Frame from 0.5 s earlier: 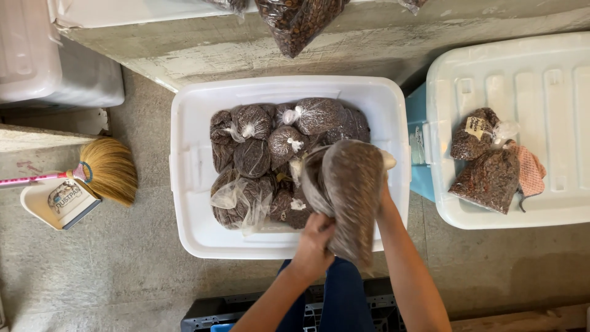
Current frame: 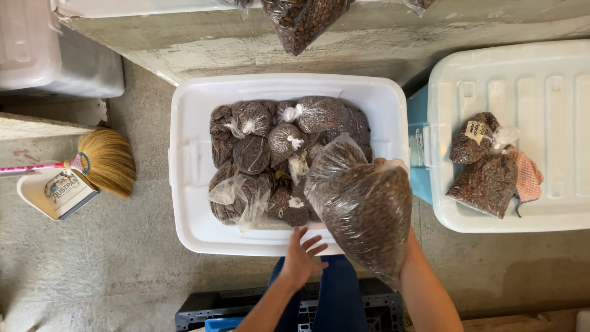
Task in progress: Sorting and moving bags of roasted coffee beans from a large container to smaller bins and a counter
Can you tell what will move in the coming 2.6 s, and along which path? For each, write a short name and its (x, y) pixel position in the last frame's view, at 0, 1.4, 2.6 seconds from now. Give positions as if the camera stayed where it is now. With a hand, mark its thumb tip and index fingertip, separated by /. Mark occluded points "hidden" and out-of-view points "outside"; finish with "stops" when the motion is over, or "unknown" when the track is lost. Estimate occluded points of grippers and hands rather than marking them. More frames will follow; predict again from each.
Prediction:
large knotted clear bag of coffee beans: (361, 210) (337, 210) (320, 201)
left hand: (300, 233)/(310, 228) (273, 240)/(270, 232) (315, 263)/(319, 248)
right hand: (334, 220)/(329, 196) (342, 238)/(338, 226) (344, 259)/(315, 251)

